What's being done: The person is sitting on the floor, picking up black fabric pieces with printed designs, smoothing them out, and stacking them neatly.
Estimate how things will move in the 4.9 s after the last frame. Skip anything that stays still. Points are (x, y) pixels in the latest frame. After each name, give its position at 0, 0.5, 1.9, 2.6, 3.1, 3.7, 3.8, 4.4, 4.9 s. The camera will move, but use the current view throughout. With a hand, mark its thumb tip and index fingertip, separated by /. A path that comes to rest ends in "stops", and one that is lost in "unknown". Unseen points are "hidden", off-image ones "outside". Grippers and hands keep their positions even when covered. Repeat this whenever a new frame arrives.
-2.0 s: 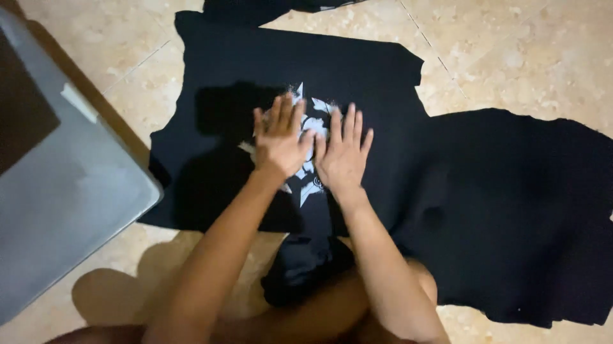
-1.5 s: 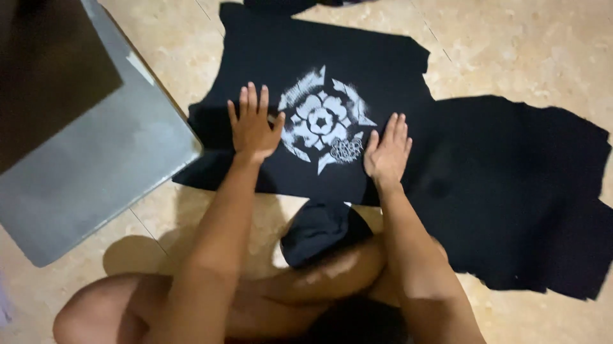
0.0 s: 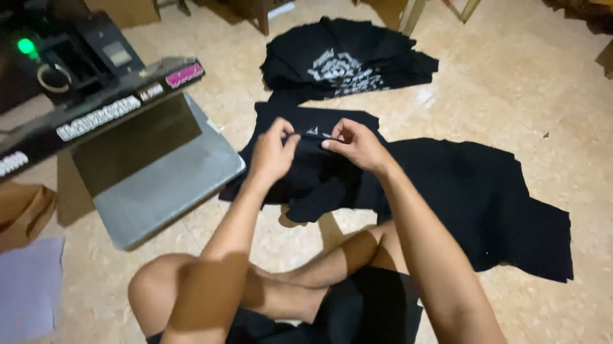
plain black fabric piece: (321, 177) (316, 120) (293, 147) (330, 94) (383, 118) (433, 142) (408, 133) (327, 145) (323, 155)
left hand: (297, 137)/(292, 133) (271, 52)/(268, 54) (313, 89)/(308, 115) (266, 59)/(258, 71) (355, 159)/(344, 159) (412, 165)/(414, 158) (373, 165)/(375, 148) (274, 193)/(282, 190) (268, 214)/(259, 202)
right hand: (328, 145)/(332, 140) (401, 75)/(393, 61) (331, 104)/(324, 102) (433, 24)/(426, 18) (450, 41)/(453, 41) (461, 15)/(461, 7) (422, 26)/(421, 16) (287, 98)/(289, 86) (293, 118)/(290, 117)

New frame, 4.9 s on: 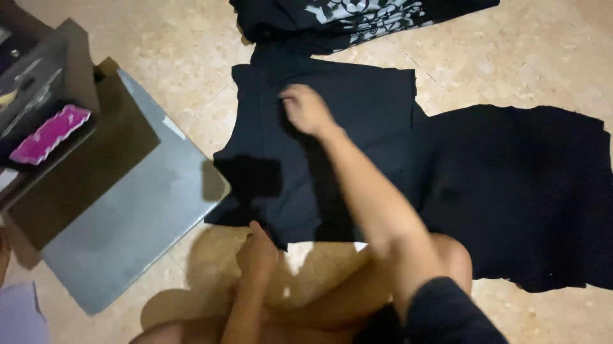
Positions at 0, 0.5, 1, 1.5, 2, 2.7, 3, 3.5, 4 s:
plain black fabric piece: (335, 158) (331, 150) (334, 157) (336, 158) (330, 150) (332, 146) (337, 147) (330, 136) (323, 136)
left hand: (268, 241)/(254, 223) (276, 205)/(258, 202) (260, 208)/(258, 214) (255, 214)/(248, 215) (331, 184)/(323, 162) (288, 85)/(268, 75) (305, 65)/(304, 50) (282, 44)/(279, 44) (267, 46)/(265, 43)
right hand: (288, 100)/(282, 97) (370, 182)/(390, 188) (380, 207)/(392, 214) (395, 224)/(402, 208) (356, 158)/(358, 140) (368, 103)/(372, 100) (374, 64)/(378, 60) (375, 47)/(372, 45) (377, 43)/(373, 33)

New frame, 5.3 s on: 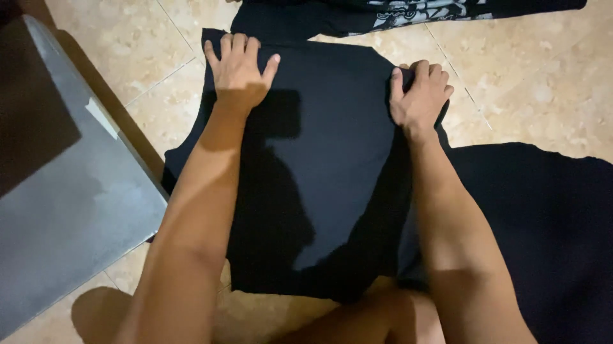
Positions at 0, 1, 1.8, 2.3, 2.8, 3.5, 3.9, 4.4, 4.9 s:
plain black fabric piece: (321, 167) (321, 172) (318, 176) (320, 174) (313, 168) (317, 173) (313, 172) (321, 185) (321, 185)
left hand: (272, 54)/(257, 41) (301, 59)/(261, 59) (291, 113)/(277, 79) (217, 213)/(200, 193) (238, 241)/(210, 236) (227, 233)/(218, 239) (215, 241)/(204, 239) (296, 237)/(291, 213) (297, 218)/(278, 188)
right hand: (396, 69)/(410, 71) (329, 62)/(362, 72) (356, 146)/(386, 121) (399, 214)/(425, 200) (291, 300)/(299, 267) (287, 321)/(300, 308) (280, 320)/(291, 307) (343, 220)/(357, 194) (343, 216)/(367, 195)

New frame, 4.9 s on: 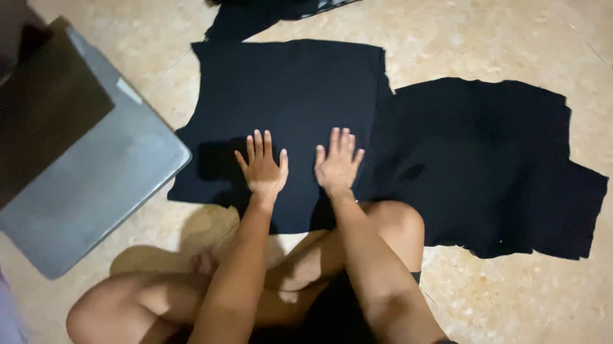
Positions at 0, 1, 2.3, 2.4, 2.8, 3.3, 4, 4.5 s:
left hand: (285, 153)/(267, 134) (301, 108)/(289, 81) (240, 72)/(219, 54) (230, 70)/(203, 56) (279, 106)/(267, 86) (292, 130)/(282, 106) (277, 146)/(260, 124) (269, 156)/(253, 134)
right hand: (320, 148)/(336, 130) (322, 98)/(330, 75) (354, 64)/(372, 47) (365, 59)/(385, 46) (313, 108)/(317, 88) (301, 122)/(305, 102) (311, 132)/(319, 110) (305, 151)/(316, 129)

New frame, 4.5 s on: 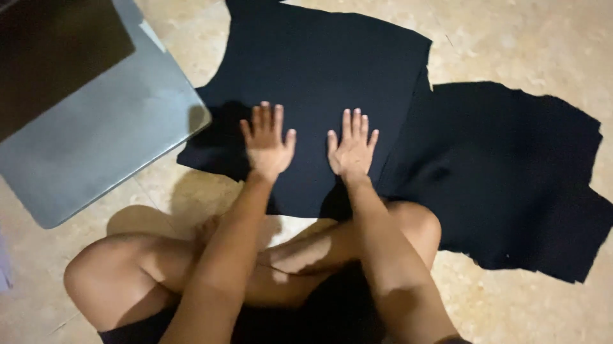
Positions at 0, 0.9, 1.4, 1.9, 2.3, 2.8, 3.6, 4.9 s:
plain black fabric piece: (326, 110) (326, 110) (326, 110) (329, 109) (321, 103) (316, 90) (323, 99) (330, 106)
left hand: (292, 134)/(279, 108) (309, 155)/(305, 130) (290, 191)/(289, 149) (292, 184)/(305, 159) (301, 171)/(306, 164) (311, 183)/(301, 171) (306, 163)/(303, 157) (319, 179)/(331, 156)
right hand: (330, 135)/(346, 113) (314, 161)/(328, 133) (352, 188)/(381, 151) (312, 194)/(308, 157) (323, 179)/(320, 145) (329, 173)/(322, 138) (310, 183)/(315, 167) (329, 205)/(323, 188)

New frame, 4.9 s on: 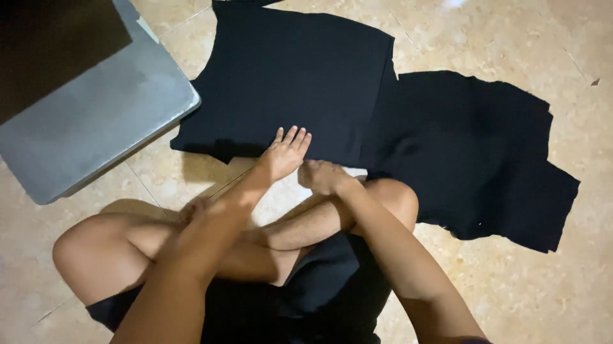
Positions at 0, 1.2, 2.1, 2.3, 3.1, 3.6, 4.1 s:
black fabric panel with white flower print: (211, 110) (211, 110) (211, 110) (211, 110) (205, 138) (297, 195) (287, 248)
plain black fabric piece: (306, 91) (306, 88) (306, 88) (308, 90) (308, 96) (325, 98) (282, 145)
left hand: (300, 159)/(309, 135) (264, 116)/(239, 102) (274, 119)/(249, 102) (256, 109)/(222, 103) (237, 94)/(230, 113) (229, 104)/(225, 112) (168, 177)/(167, 170)
right hand: (309, 180)/(304, 167) (337, 127)/(360, 119) (351, 119)/(377, 123) (340, 117)/(375, 120) (381, 100)/(376, 120) (431, 94)/(413, 117) (416, 110)/(398, 130)

